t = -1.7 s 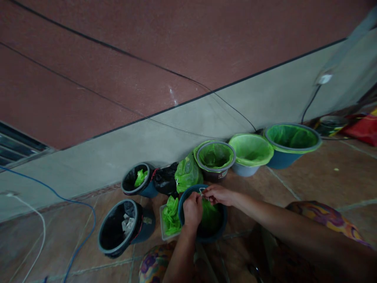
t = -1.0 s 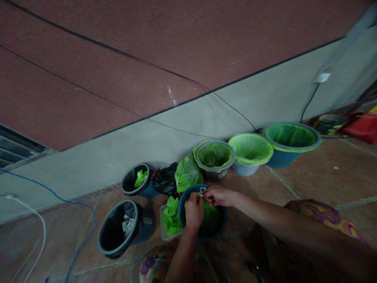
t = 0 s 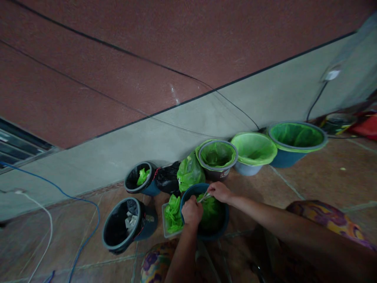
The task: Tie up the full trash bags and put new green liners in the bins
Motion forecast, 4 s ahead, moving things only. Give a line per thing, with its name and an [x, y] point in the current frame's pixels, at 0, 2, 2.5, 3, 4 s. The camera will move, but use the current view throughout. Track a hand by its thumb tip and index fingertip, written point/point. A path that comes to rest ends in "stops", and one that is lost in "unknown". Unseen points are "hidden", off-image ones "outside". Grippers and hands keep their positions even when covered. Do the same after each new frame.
full green trash bag with white drawstring: [210, 214] [176, 170] stops
new green bin liner: [173, 211] [173, 211] [168, 210] [173, 212] [164, 211]
left hand: [196, 204]/[197, 204] [160, 166]/[160, 163] [171, 220]/[167, 213] [182, 220]/[179, 209] [181, 225]/[176, 223]
right hand: [211, 193]/[207, 195] [172, 163]/[170, 161] [176, 204]/[176, 205] [181, 207]/[180, 208] [169, 203]/[170, 205]

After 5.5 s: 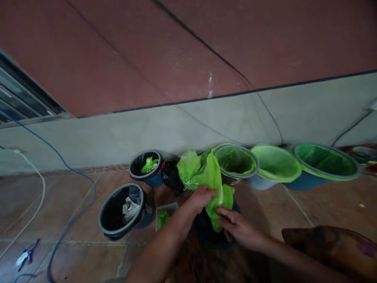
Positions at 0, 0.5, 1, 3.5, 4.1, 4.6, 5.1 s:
new green bin liner: [217, 193] [247, 224] [250, 225] [217, 233] [223, 227] [225, 226] [227, 224]
left hand: [219, 190]/[218, 194] [210, 208]/[205, 200] [210, 206]/[208, 204] [211, 209]/[206, 201] [196, 204]/[188, 194] [192, 209]/[193, 208] [195, 206]/[197, 207]
right hand: [214, 221]/[216, 223] [236, 222]/[244, 224] [224, 199]/[221, 200] unknown

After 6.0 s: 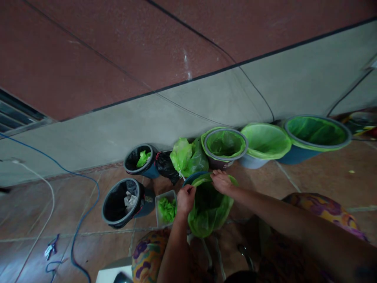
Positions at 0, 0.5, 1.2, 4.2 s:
left hand: [194, 188]/[196, 190] [188, 189]/[187, 187] [183, 192]/[184, 189] unknown
right hand: [213, 181]/[212, 179] [212, 179]/[212, 183] [211, 175]/[209, 178] [226, 194]/[229, 196]

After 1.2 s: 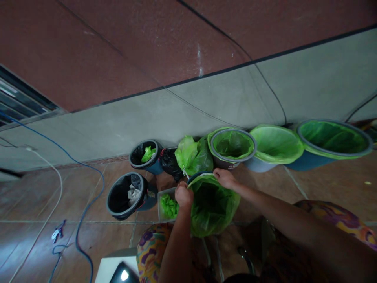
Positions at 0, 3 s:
right hand: [216, 175]/[214, 178] [230, 195]/[233, 197]

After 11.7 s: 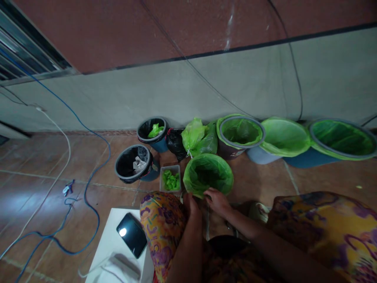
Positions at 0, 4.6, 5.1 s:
gray bin rim ring: [242, 131] [243, 128] [216, 136]
right hand: [207, 198]/[203, 196] [248, 141]/[242, 146] [233, 151]/[231, 156]

